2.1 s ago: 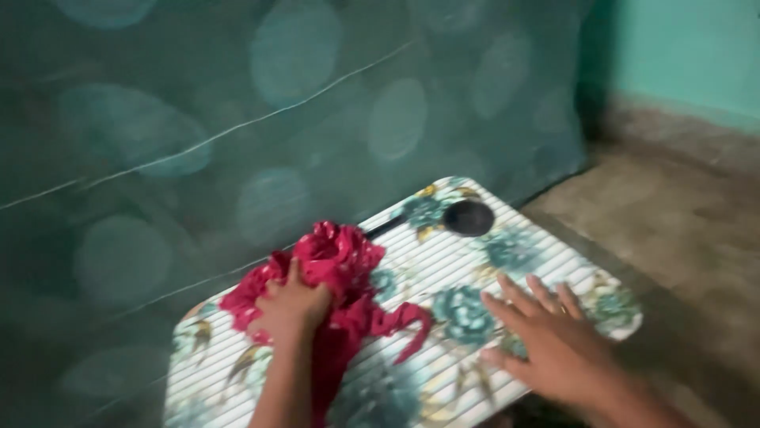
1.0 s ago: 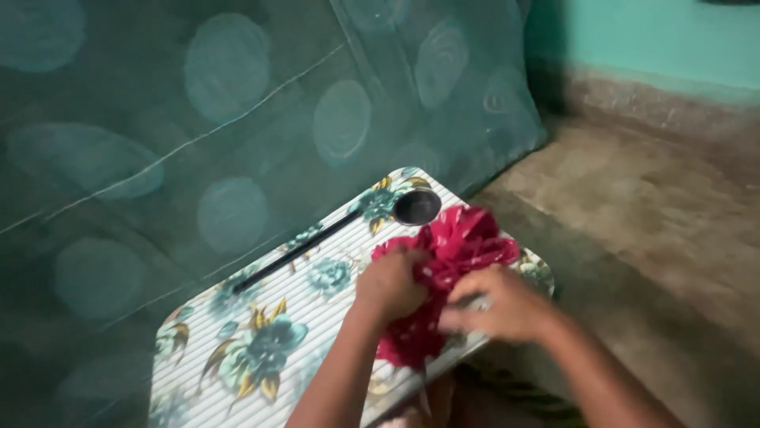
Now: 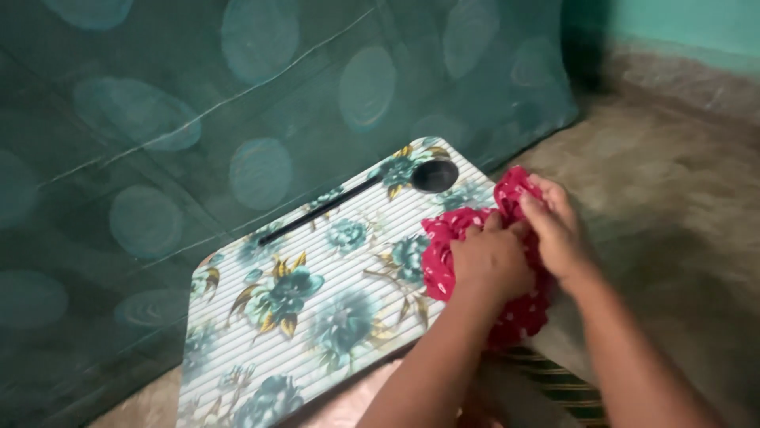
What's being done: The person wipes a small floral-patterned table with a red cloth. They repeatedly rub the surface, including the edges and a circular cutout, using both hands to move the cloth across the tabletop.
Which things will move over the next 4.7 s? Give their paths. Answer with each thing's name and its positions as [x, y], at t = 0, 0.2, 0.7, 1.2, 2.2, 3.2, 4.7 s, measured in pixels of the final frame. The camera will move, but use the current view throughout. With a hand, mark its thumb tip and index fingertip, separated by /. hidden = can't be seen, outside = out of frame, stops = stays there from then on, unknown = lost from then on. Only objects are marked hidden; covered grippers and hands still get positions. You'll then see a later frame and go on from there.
red patterned cloth: [493, 256] [451, 269] [249, 354] [397, 214] [245, 343] [302, 234] [250, 308]
left hand: [526, 269]/[516, 231] [451, 258]/[459, 240] [230, 340]/[218, 326] [426, 201]/[407, 186] [233, 314]/[230, 315] [311, 224]/[315, 204] [249, 290]/[251, 277]
right hand: [530, 196]/[528, 177] [479, 217]/[480, 192] [430, 270]/[430, 230] [440, 276]/[440, 231] [431, 277]/[439, 228] [413, 280]/[417, 212] [403, 274]/[421, 217]

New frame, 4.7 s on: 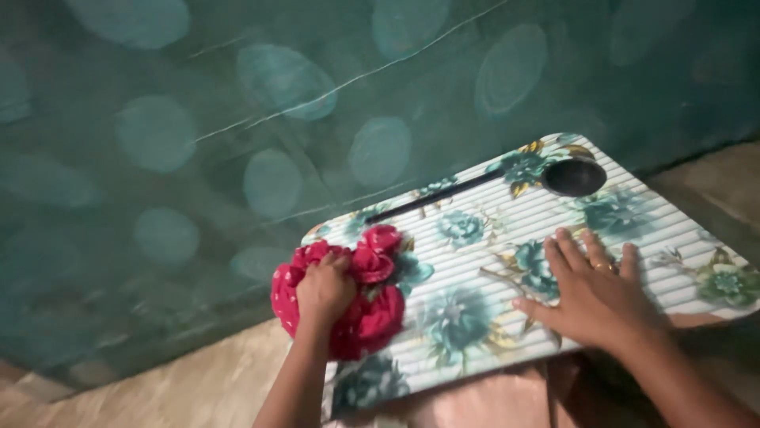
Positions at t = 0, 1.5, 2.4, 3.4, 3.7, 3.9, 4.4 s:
red patterned cloth: [341, 294] [348, 296] [393, 245] [464, 314] [467, 249] [476, 211] [546, 195]
left hand: [343, 276]/[346, 263] [361, 278]/[366, 265] [413, 210]/[417, 195] [528, 343]/[531, 328] [520, 226]/[520, 218] [514, 174]/[512, 171] [597, 173]/[596, 175]
right hand: [519, 303]/[553, 240] [514, 297]/[550, 236] [513, 294]/[539, 222] [569, 294]/[562, 235] [540, 272]/[581, 213] [535, 267]/[579, 205] [639, 208]/[725, 171]

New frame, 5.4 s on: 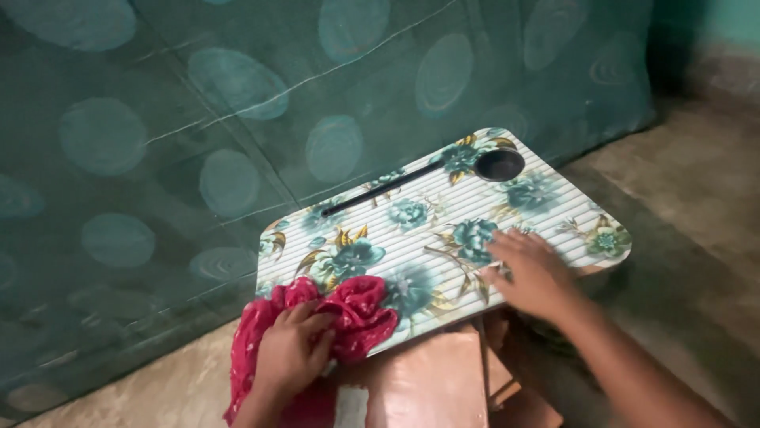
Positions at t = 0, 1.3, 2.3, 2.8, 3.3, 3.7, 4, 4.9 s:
red patterned cloth: [303, 335] [312, 318] [300, 283] [313, 348] [304, 307] [292, 251] [312, 266] [360, 257]
left hand: [329, 334]/[332, 317] [333, 280]/[327, 273] [298, 241]/[293, 241] [336, 330]/[332, 294] [329, 294]/[308, 270] [310, 225]/[289, 209] [332, 255]/[316, 233] [396, 229]/[372, 209]
right hand: [486, 274]/[485, 243] [494, 267]/[496, 230] [495, 255]/[502, 220] [504, 270]/[505, 234] [497, 273]/[503, 238] [485, 270]/[494, 234] [477, 264]/[483, 230] [478, 267]/[483, 230]

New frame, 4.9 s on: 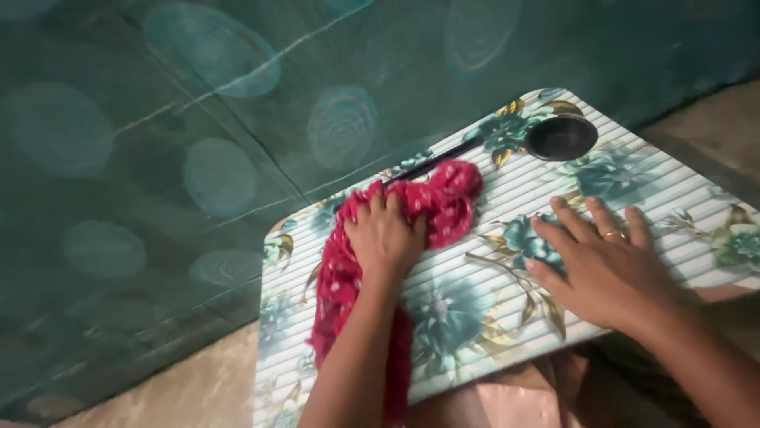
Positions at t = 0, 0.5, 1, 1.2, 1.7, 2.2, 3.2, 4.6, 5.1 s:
red patterned cloth: [380, 256] [378, 228] [481, 321] [485, 311] [473, 194] [513, 215] [555, 155] [524, 216] [379, 300]
left hand: [422, 219]/[392, 196] [408, 192]/[394, 175] [579, 326]/[535, 302] [556, 303]/[532, 279] [507, 149]/[501, 140] [570, 187]/[550, 165] [616, 131]/[618, 109] [563, 218]/[550, 189] [402, 273]/[386, 266]
right hand: [535, 267]/[538, 216] [529, 265]/[534, 216] [561, 278]/[562, 236] [575, 275]/[571, 242] [574, 263]/[561, 216] [605, 248]/[597, 195] [625, 211]/[666, 151] [605, 234]/[622, 187] [607, 229]/[606, 200]

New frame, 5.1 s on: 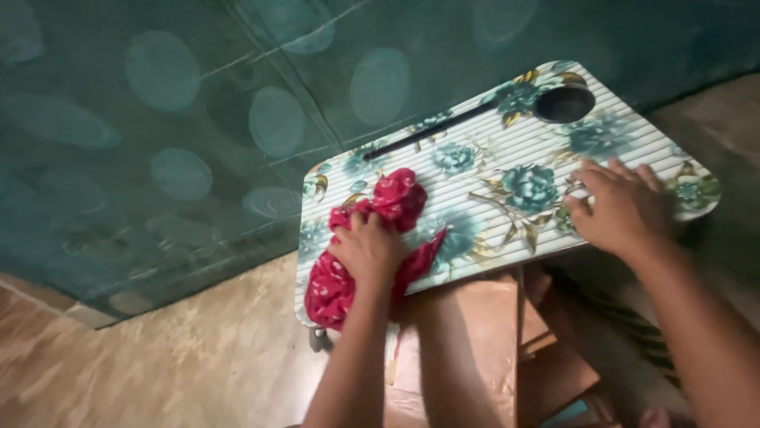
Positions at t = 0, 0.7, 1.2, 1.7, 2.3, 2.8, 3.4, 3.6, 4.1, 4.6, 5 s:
red patterned cloth: [368, 247] [451, 261] [361, 295] [334, 223] [344, 190] [413, 256] [412, 167] [413, 167] [480, 236] [483, 200] [478, 151]
left hand: [388, 226]/[377, 220] [485, 267]/[465, 243] [390, 285]/[373, 266] [362, 210]/[350, 188] [372, 179]/[369, 157] [475, 237]/[463, 218] [455, 120]/[445, 109] [452, 122]/[445, 114] [557, 219]/[547, 200] [551, 162]/[544, 144] [532, 108]/[530, 94]
right hand: [571, 199]/[575, 174] [565, 206]/[577, 181] [552, 222]/[569, 183] [548, 225]/[569, 174] [536, 212]/[558, 163] [548, 214]/[561, 165] [532, 210]/[552, 161] [534, 210]/[554, 162] [575, 224]/[590, 171] [586, 197]/[602, 167] [583, 185]/[593, 170]

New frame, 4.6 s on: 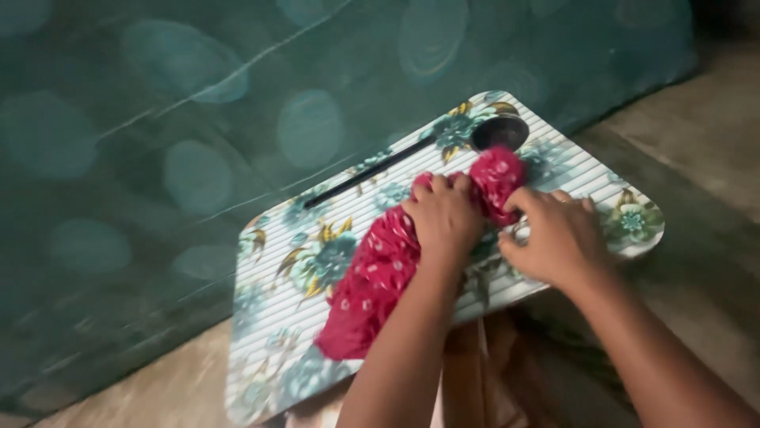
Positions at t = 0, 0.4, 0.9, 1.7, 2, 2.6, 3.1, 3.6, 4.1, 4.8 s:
red patterned cloth: [410, 244] [403, 190] [465, 261] [488, 189] [489, 198] [281, 334] [236, 297] [251, 271] [250, 379] outside
left hand: [470, 201]/[462, 183] [449, 145]/[446, 130] [561, 252]/[550, 215] [557, 138]/[552, 129] [561, 171]/[553, 151] [324, 303]/[309, 287] [252, 256]/[235, 243] [247, 253]/[253, 249] [262, 362]/[259, 346] [211, 424]/[236, 409]
right hand: [503, 238]/[513, 207] [498, 227]/[506, 210] [545, 203]/[571, 171] [602, 183]/[634, 154] [597, 179]/[631, 152] [444, 321]/[447, 267] [308, 309]/[320, 249] [308, 300]/[319, 238] [311, 301]/[323, 240] [308, 304]/[331, 241]

